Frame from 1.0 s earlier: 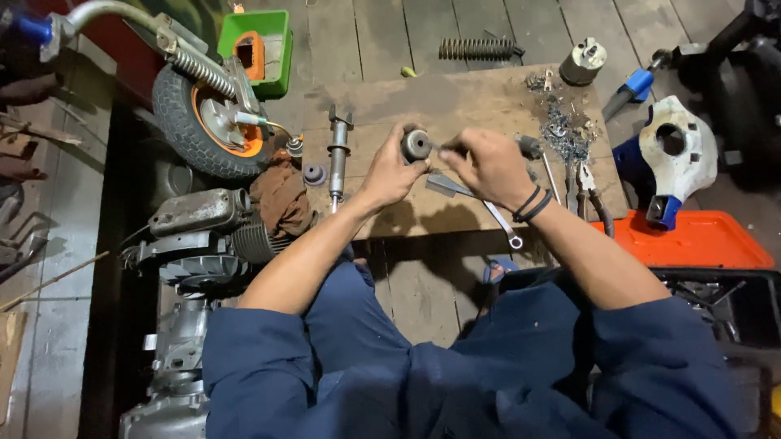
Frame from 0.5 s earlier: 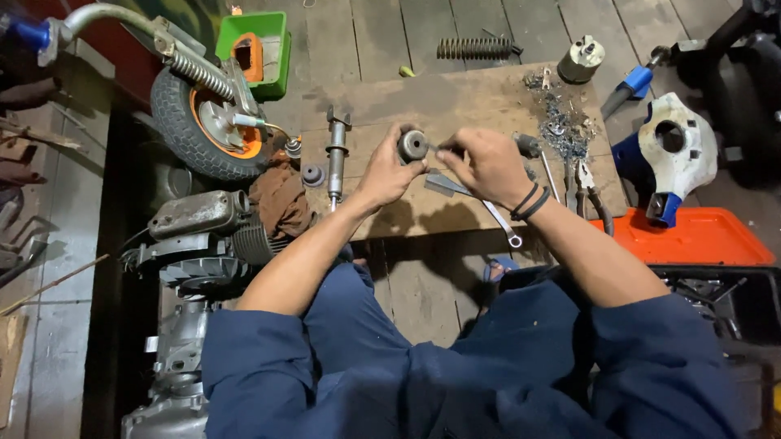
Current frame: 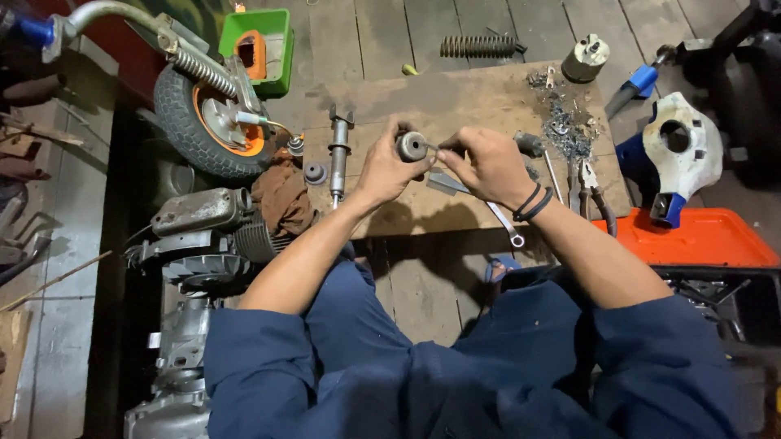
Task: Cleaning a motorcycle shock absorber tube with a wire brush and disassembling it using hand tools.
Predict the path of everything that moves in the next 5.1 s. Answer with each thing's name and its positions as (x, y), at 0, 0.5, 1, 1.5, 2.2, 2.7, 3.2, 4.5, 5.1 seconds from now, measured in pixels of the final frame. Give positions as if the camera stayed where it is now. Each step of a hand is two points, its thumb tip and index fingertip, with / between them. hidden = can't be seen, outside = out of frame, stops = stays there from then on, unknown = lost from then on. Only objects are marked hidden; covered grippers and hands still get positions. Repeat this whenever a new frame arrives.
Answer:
left hand: (430, 160)/(415, 134) (430, 166)/(420, 142) (423, 169)/(421, 142) (426, 175)/(428, 145) (426, 178)/(428, 147) (425, 179)/(428, 149) (420, 173)/(422, 146) stops

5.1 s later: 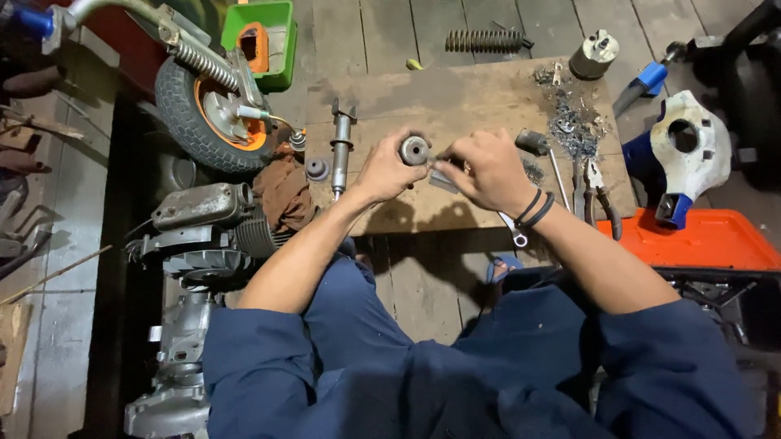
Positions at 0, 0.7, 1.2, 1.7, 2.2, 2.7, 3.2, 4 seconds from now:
thin metal pick tool: (434, 159) (450, 133) (443, 146) (441, 145) (438, 151) (435, 154) stops
left hand: (424, 168)/(426, 141) (428, 159)/(423, 130) (440, 160)/(440, 126) (432, 158)/(431, 130) (431, 159)/(429, 131) (430, 158)/(429, 130) (438, 166)/(433, 140) (437, 164)/(431, 136)
right hand: (439, 162)/(447, 156) (457, 140)/(458, 133) (449, 146)/(450, 139) (445, 153)/(449, 148) (445, 155)/(449, 150) stops

